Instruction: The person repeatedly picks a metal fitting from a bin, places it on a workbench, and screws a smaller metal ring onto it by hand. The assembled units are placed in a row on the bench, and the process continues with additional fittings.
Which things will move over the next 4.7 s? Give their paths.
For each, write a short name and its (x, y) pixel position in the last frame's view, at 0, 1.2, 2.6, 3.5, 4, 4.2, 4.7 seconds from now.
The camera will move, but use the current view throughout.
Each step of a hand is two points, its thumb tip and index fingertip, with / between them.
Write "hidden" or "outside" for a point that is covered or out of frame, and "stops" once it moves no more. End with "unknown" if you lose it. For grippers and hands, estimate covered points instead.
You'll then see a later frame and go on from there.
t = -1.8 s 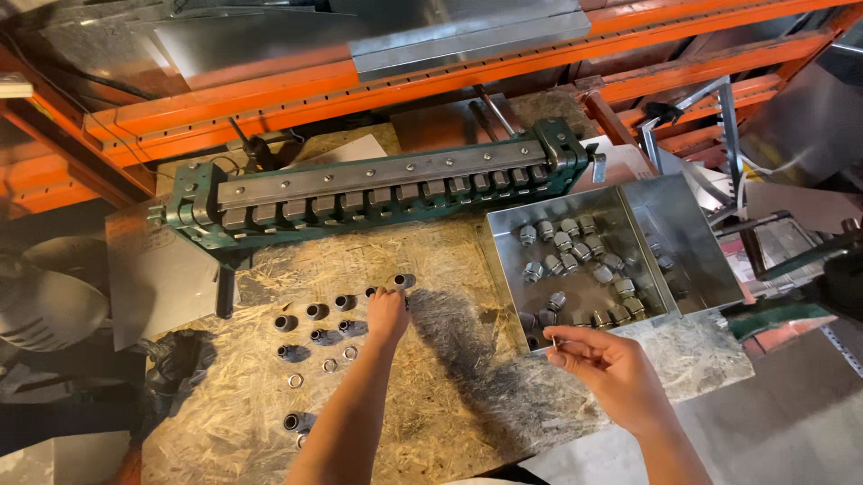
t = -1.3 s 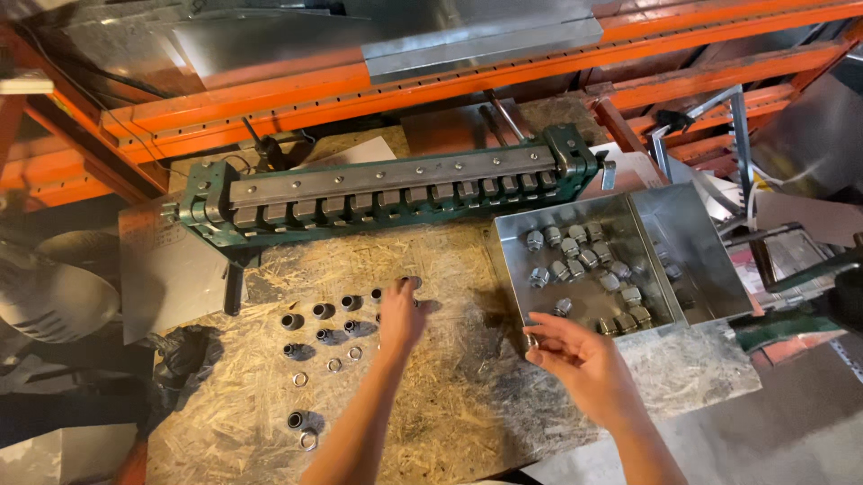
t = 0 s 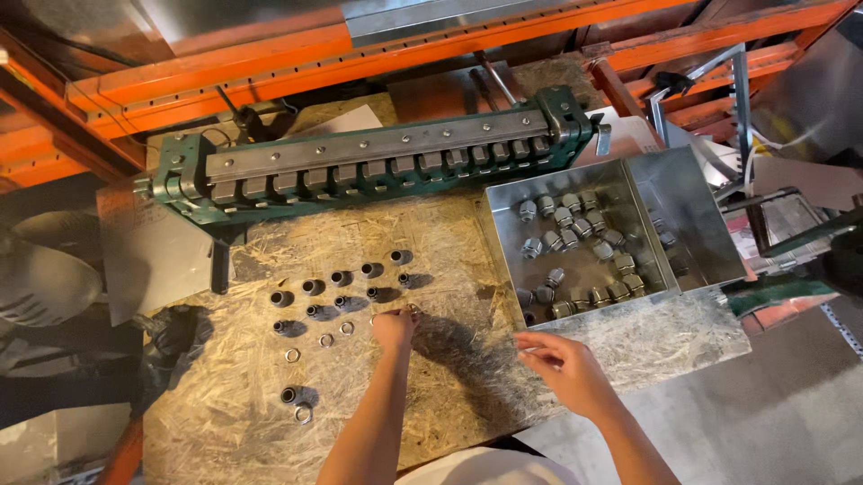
dark gray threaded fitting body: hidden hidden (461, 331) (431, 311) (424, 281) (407, 295) (411, 301)
gray domed cap nut: hidden hidden (447, 332) (417, 312) (408, 285) (387, 307) (394, 305)
thin silver lock ring: hidden hidden (468, 331) (442, 311) (435, 278) (418, 292) (422, 298)
left hand: (406, 307)/(412, 314) (402, 404)/(416, 378) (451, 357)/(441, 313) (417, 333)/(416, 302) (413, 344)/(404, 275) (369, 302)/(380, 343) (419, 368)/(398, 274)
right hand: (522, 357)/(513, 337) (538, 276)/(565, 275) (459, 349)/(449, 318) (441, 329)/(437, 291) (435, 296)/(434, 262) (414, 314)/(413, 277) (416, 319)/(417, 282)

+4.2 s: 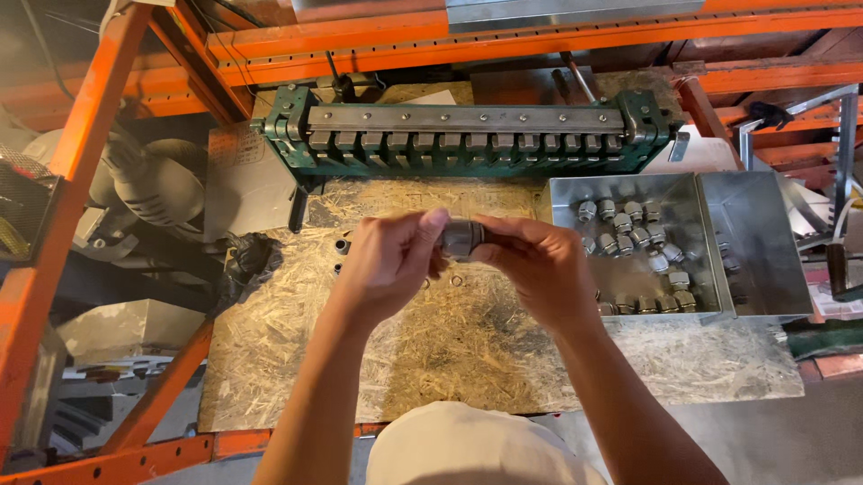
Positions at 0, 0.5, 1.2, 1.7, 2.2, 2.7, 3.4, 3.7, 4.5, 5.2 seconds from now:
dark gray threaded fitting body: (472, 237) (474, 244) (493, 250) (497, 247) (498, 252) (500, 253) (501, 250) (513, 238) (633, 276) (540, 237)
gray domed cap nut: (456, 237) (459, 245) (482, 251) (483, 247) (484, 250) (488, 254) (487, 252) (470, 232) (471, 232) (481, 228)
thin silver lock ring: (483, 236) (485, 243) (498, 245) (508, 246) hidden hidden hidden (534, 240) (655, 281) (557, 236)
left hand: (448, 219)/(446, 263) (479, 285)/(476, 202) (484, 268)/(497, 234) (480, 258)/(471, 196) (490, 267)/(494, 239) (492, 273)/(502, 232) (494, 273)/(505, 228) (481, 255)/(478, 220) (471, 241)/(474, 230) (540, 244)/(553, 217)
right hand: (476, 254)/(481, 222) (476, 259)/(482, 230) (499, 250)/(494, 224) (508, 255)/(504, 229) (500, 262)/(498, 236) (505, 260)/(503, 232) (507, 260)/(506, 229) (537, 261)/(536, 234) (665, 293)/(656, 270) (557, 247)/(549, 229)

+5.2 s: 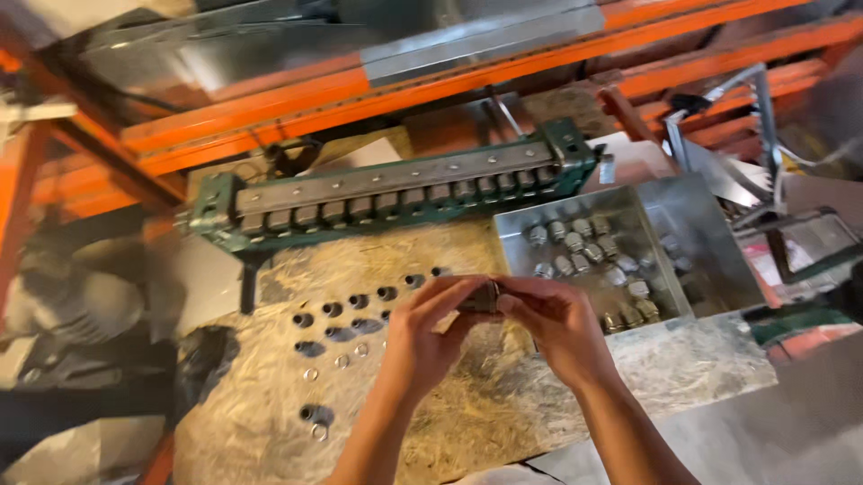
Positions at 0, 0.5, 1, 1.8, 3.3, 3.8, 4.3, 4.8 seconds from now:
dark gray threaded fitting body: (479, 296) (417, 333) (412, 347) (413, 348) (415, 344) (420, 339) (425, 309) (444, 285)
thin silver lock ring: (495, 292) (424, 350) (423, 364) (418, 381) (427, 364) (433, 363) (529, 316) (609, 345)
left hand: (479, 306)/(484, 279) (438, 339)/(421, 308) (429, 356)/(417, 318) (434, 353)/(416, 319) (431, 356)/(419, 318) (422, 346)/(426, 319) (438, 317)/(434, 297) (447, 292)/(441, 280)
right hand: (498, 301)/(489, 281) (446, 327)/(447, 310) (450, 339)/(447, 306) (479, 315)/(456, 293) (454, 339)/(441, 303) (452, 344)/(441, 320) (526, 317)/(529, 295) (610, 365)/(608, 340)

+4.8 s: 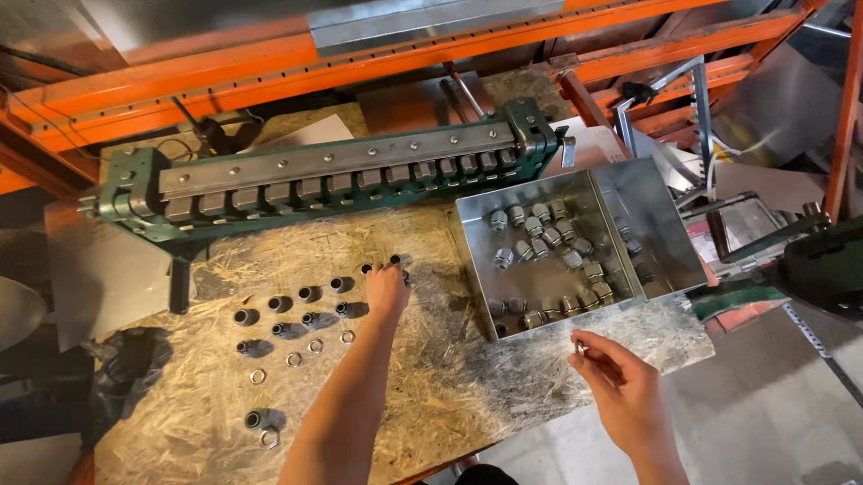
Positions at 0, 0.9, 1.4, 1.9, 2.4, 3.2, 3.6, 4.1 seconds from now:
thin silver lock ring: (580, 346) (416, 322) (406, 318) stops
dark gray threaded fitting body: hidden (495, 310) (495, 310) (495, 310) (498, 312) (453, 317) (409, 317) (418, 335)
gray domed cap nut: hidden (494, 309) (494, 309) (494, 309) (494, 311) (441, 320) (393, 326) (396, 342)
thin silver lock ring: hidden hidden hidden hidden hidden (464, 320) (423, 321) (432, 340)
left hand: (408, 285)/(401, 272) (415, 326)/(414, 338) (403, 317)/(403, 329) (392, 323)/(398, 327) (423, 409)/(425, 404) (430, 339)/(437, 304) (392, 368)/(384, 327) (409, 434)/(362, 330)
right hand: (576, 361)/(574, 335) (443, 377)/(452, 316) (483, 404)/(481, 362) (484, 403)/(484, 361) (500, 321)/(499, 300) (449, 347)/(444, 298) (424, 337)/(420, 285) (426, 364)/(420, 326)

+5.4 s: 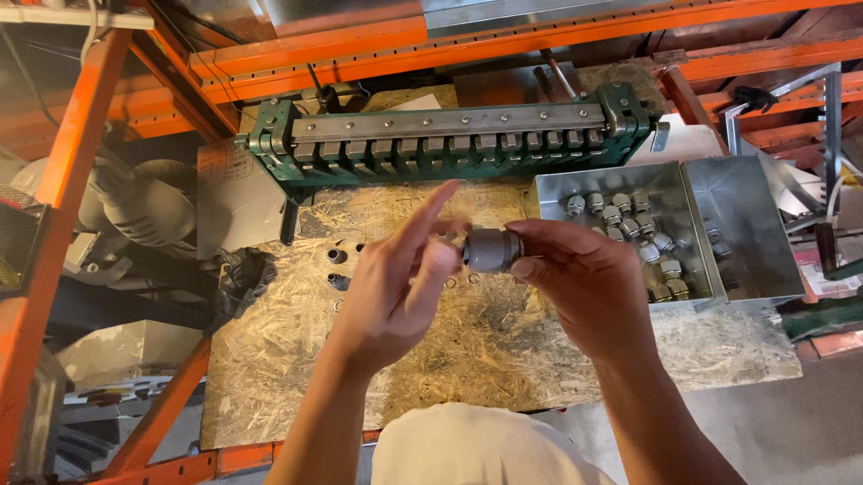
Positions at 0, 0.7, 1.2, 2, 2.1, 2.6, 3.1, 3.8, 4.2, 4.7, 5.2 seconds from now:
dark gray threaded fitting body: (506, 249) (505, 248) (503, 255) (624, 263) (652, 274) (684, 299) (608, 260) (473, 270) (469, 274) (467, 275) (470, 268)
gray domed cap nut: (487, 251) (484, 247) (465, 247) (466, 238) (476, 237) (486, 235) (494, 227) stops
thin silver lock ring: (520, 249) (518, 246) (524, 255) (651, 268) (679, 284) (711, 309) (621, 262) (497, 267) stops
left hand: (443, 246)/(455, 185) (469, 255)/(481, 197) (480, 256)/(483, 241) (465, 245)/(473, 232) (478, 243)/(477, 233) (493, 245)/(483, 238) (611, 275)/(622, 243) (492, 288)/(480, 249) (488, 291)/(476, 254) (488, 294)/(478, 253) (484, 286)/(478, 250)
right hand: (513, 271)/(518, 228) (508, 268)/(513, 227) (510, 279)/(521, 240) (652, 287)/(657, 254) (679, 303)/(684, 271) (702, 323)/(710, 295) (610, 289)/(619, 254) (498, 292)/(503, 236) (526, 269)/(505, 244) (497, 291)/(493, 248) (524, 269)/(506, 219)

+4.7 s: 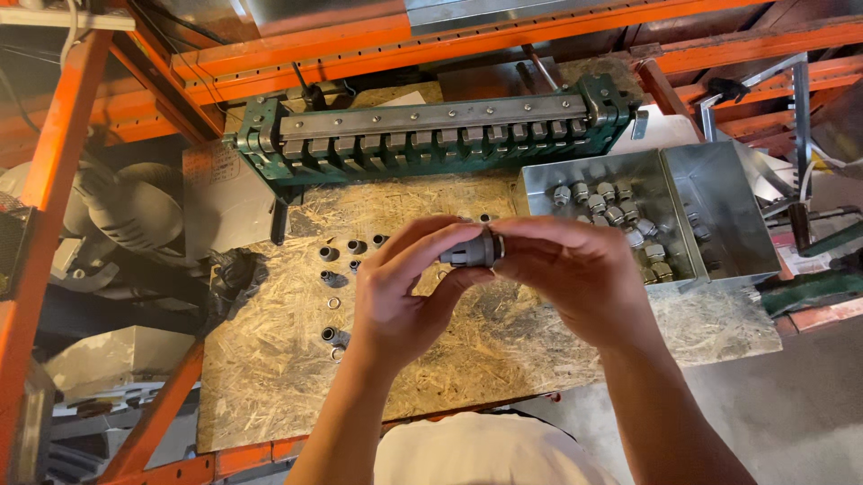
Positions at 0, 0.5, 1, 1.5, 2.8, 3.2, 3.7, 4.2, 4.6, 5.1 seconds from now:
dark gray threaded fitting body: (471, 249) (473, 242) (475, 235) (480, 235) (478, 221) (467, 235) (485, 240) (492, 234) stops
thin silver lock ring: (499, 247) (501, 240) (502, 236) (506, 237) (506, 229) (558, 233) (644, 315) (647, 316) (563, 293) (486, 277)
left hand: (490, 267)/(480, 227) (486, 260)/(479, 225) (491, 256)/(482, 216) (489, 251)/(488, 217) (488, 245)/(483, 207) (477, 250)/(473, 227) (482, 246)/(485, 237) (490, 246)/(493, 218) (559, 293)/(564, 297) (483, 276)/(477, 287)
right hand: (498, 266)/(493, 225) (524, 242)/(504, 197) (508, 259)/(508, 232) (512, 246)/(504, 221) (507, 253)/(513, 219) (544, 246)/(551, 217) (635, 329)/(640, 306) (642, 329)/(648, 298) (555, 311)/(570, 263) (680, 291)/(684, 269)

